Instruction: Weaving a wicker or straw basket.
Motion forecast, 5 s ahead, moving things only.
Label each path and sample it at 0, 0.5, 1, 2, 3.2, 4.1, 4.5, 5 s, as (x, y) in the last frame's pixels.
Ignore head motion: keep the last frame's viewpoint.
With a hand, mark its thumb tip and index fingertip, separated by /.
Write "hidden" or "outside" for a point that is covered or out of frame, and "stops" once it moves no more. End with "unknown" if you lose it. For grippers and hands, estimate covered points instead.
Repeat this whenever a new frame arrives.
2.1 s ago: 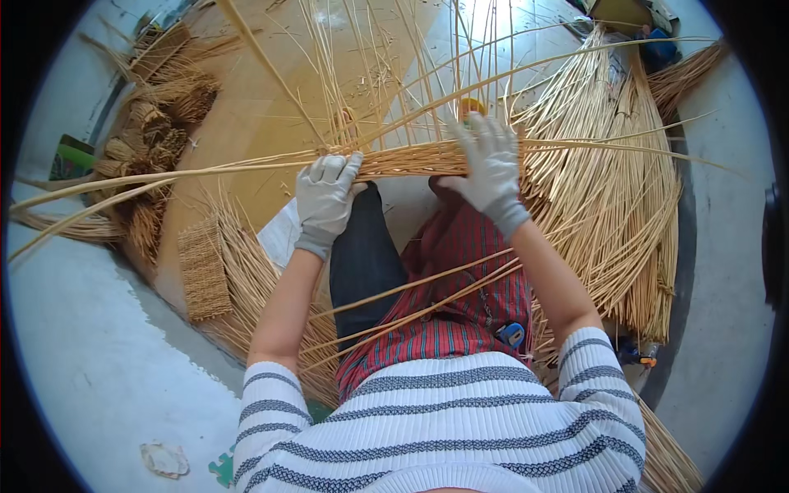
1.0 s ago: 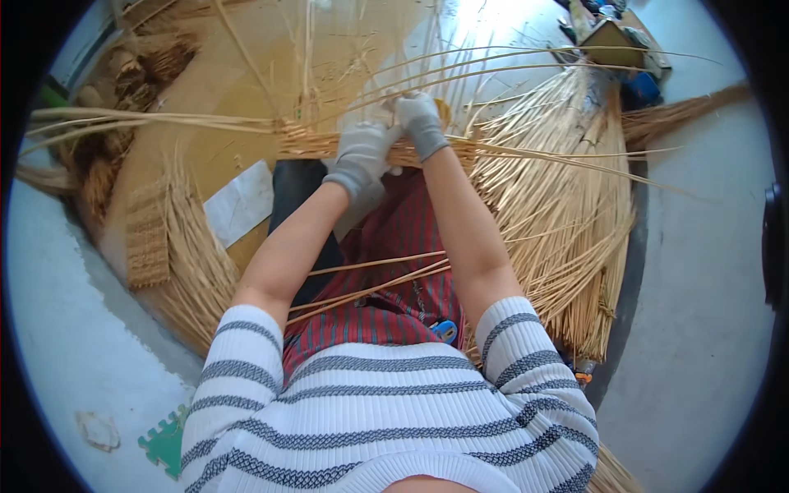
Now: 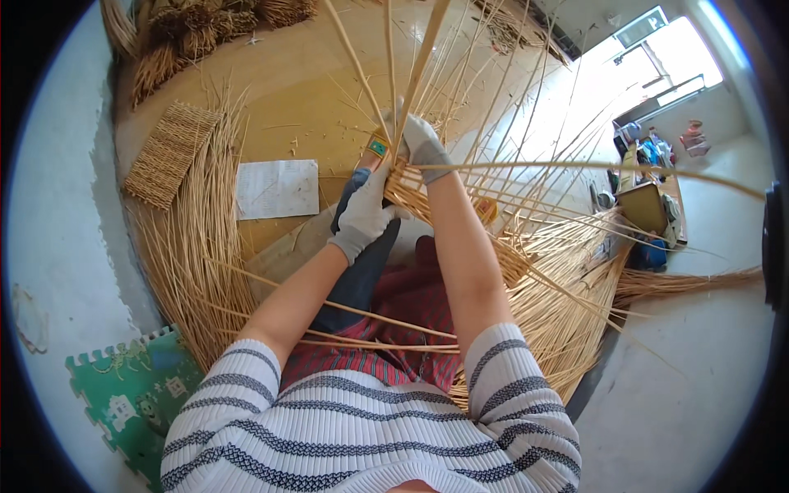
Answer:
unfinished rectangular wicker basket: (450, 216) (454, 222) (441, 212) (429, 208) stops
blue and white tape measure: (421, 396) (421, 396) (421, 396) (421, 396) (405, 285) (474, 214) (475, 177) (520, 255)
left hand: (409, 215)/(391, 161) (404, 207)/(389, 162) (337, 166)/(342, 160) (369, 130)/(373, 145) (397, 290)/(398, 277) (362, 143)/(365, 138) (367, 157)/(375, 152) (365, 152)/(374, 147)
right hand: (403, 95)/(385, 113) (388, 101)/(377, 118) (537, 243)/(542, 239) (475, 247)/(492, 248) (401, 285)/(403, 271) (461, 210)/(468, 214) (467, 174)/(470, 175) (505, 251)/(506, 248)

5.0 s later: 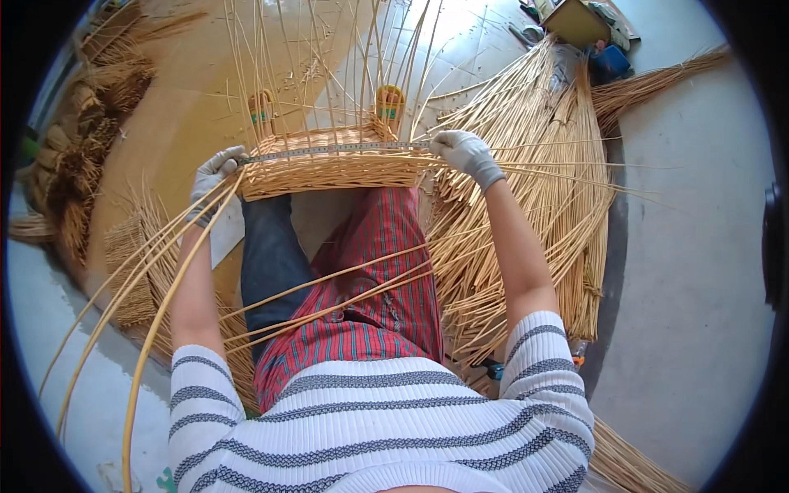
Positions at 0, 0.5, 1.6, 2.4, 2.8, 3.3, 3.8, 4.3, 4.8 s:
blue and white tape measure: (440, 144) (440, 148) (391, 291) stops
long wicker strand: hidden hidden hidden hidden hidden (356, 111) (383, 169) (371, 160) (328, 159)
left hand: (236, 161)/(242, 150) (236, 159)/(244, 149) (263, 137)/(257, 147) (251, 160)/(260, 170) (252, 141)/(258, 160) (261, 208)/(248, 181) (267, 207)/(253, 186) (255, 205)/(244, 185) (288, 169)/(266, 172)
right hand: (432, 147)/(435, 142) (434, 149)/(433, 146) (382, 253)/(384, 254) (428, 129)/(433, 131) (414, 129)/(426, 115) (337, 110)/(342, 112) (365, 165)/(368, 170) (351, 154)/(343, 168) (318, 151)/(308, 161)

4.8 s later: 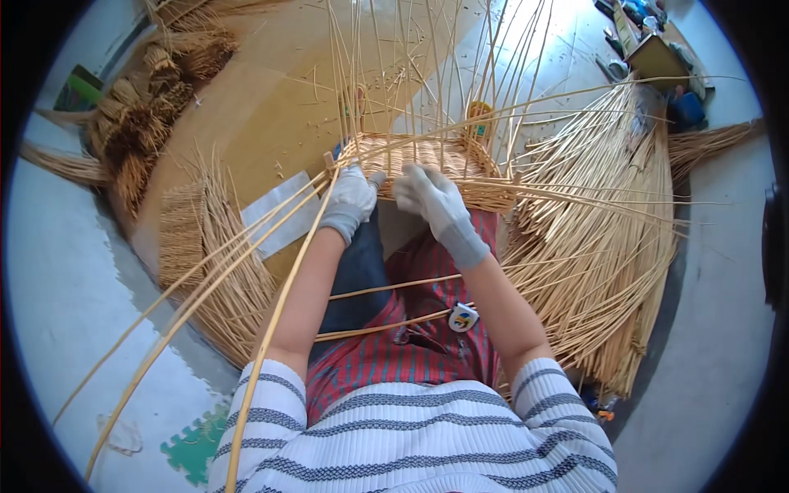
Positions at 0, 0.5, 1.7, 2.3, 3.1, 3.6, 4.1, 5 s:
long wicker strand: (425, 173) (361, 82) (428, 129) (489, 171) (476, 125) (517, 170) (502, 156) (509, 186)
left hand: (378, 172)/(352, 170) (383, 183)/(369, 176) (384, 176)/(379, 186) (385, 158)/(380, 166) (432, 172)/(419, 188) (429, 164)/(418, 169) (462, 170)/(457, 174) (466, 167)/(466, 176)
right hand: (418, 162)/(403, 170) (360, 86)/(363, 79) (429, 135)/(425, 127) (494, 166)/(483, 164) (463, 143)/(469, 121) (510, 171)/(509, 161) (492, 166)/(494, 155) (523, 192)/(516, 192)

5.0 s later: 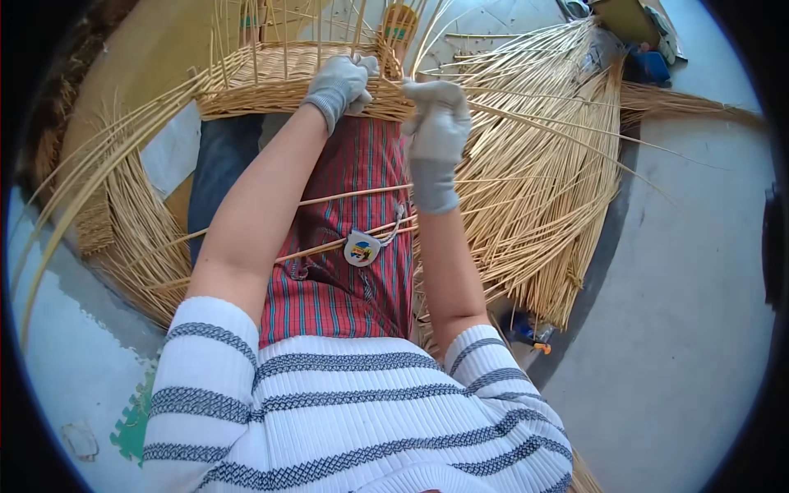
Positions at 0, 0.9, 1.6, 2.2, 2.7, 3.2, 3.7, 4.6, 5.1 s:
unfinished rectangular wicker basket: (302, 84) (316, 79) (302, 81) (314, 76) (314, 76) (291, 70) (284, 69) (298, 75) (305, 76)
long wicker strand: hidden hidden hidden (145, 237) (172, 133) (237, 237) (365, 79) (369, 59) (386, 82)
left hand: (366, 68)/(366, 79) (239, 60)/(242, 79) (206, 71)/(221, 77) (190, 149)/(185, 118) (179, 129)/(177, 113) (207, 119)/(233, 74) (236, 108)/(225, 85) (242, 85)/(222, 72) (258, 101)/(253, 93)
right hand: (432, 92)/(421, 90) (412, 64)/(432, 91) (416, 60)/(432, 60) (155, 236)/(147, 217) (187, 143)/(188, 142) (213, 220)/(207, 203) (343, 77)/(352, 79) (351, 64)/(344, 60) (359, 74)/(352, 72)

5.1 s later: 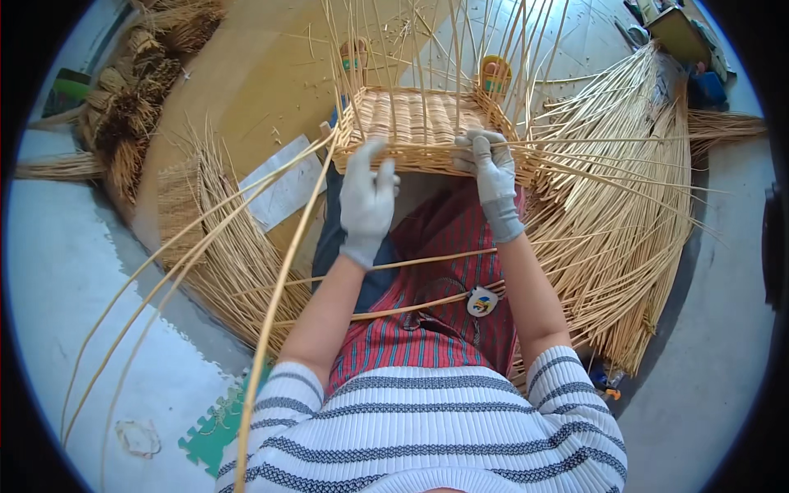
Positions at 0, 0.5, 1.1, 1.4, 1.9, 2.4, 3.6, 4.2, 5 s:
unfinished rectangular wicker basket: (422, 133) (420, 132) (417, 136) (431, 135) (423, 134) (430, 140) (441, 132) (436, 136) (434, 133)
long wicker strand: (499, 144) (511, 113) (520, 134) (550, 149) (552, 110) (591, 167) hidden hidden hidden
long wicker strand: hidden hidden hidden hidden hidden hidden (325, 63) (287, 40) (487, 132)
left hand: (383, 158)/(376, 149) (401, 141)/(398, 146) (414, 127)/(398, 135) (392, 119)/(388, 107) (457, 129)/(448, 145) (479, 119)/(465, 104) (332, 174)/(319, 145) (330, 177)/(315, 145) (369, 152)/(355, 129)
right hand: (475, 136)/(467, 132) (466, 126)/(473, 118) (504, 142)/(502, 129) (510, 140)/(513, 132) (533, 109)/(554, 90) (564, 150)/(570, 153) (302, 84)/(330, 75) (295, 60)/(295, 47) (452, 127)/(459, 123)

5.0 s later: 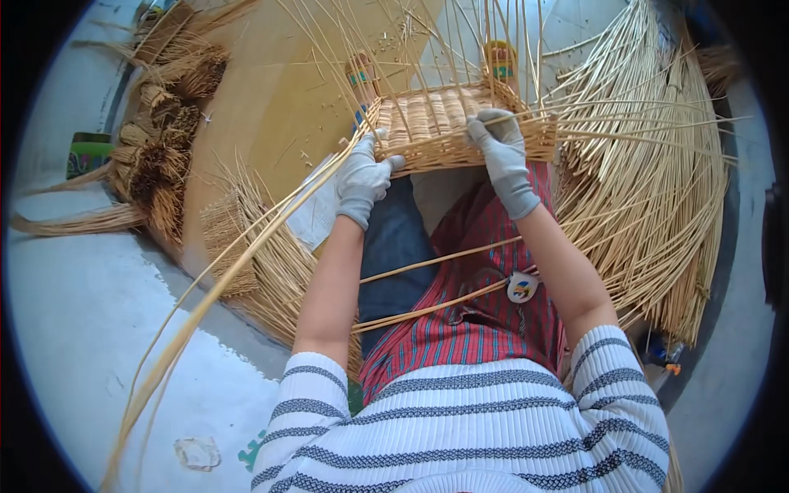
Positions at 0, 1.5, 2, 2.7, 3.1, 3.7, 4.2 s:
long wicker strand: (505, 118) (547, 112) (567, 101) (565, 95) (562, 118) (569, 124) hidden
left hand: (398, 157)/(381, 138) (456, 113)/(448, 117) (482, 131)/(479, 125) (531, 138)/(522, 110) (532, 142)/(521, 106) (531, 142)/(524, 120) (486, 165)/(488, 144)
right hand: (471, 120)/(477, 114) (541, 112)/(536, 100) (546, 95)/(552, 83) (571, 111)/(565, 91) (557, 109)/(553, 107) (563, 114)/(556, 113) (547, 116)/(553, 121)

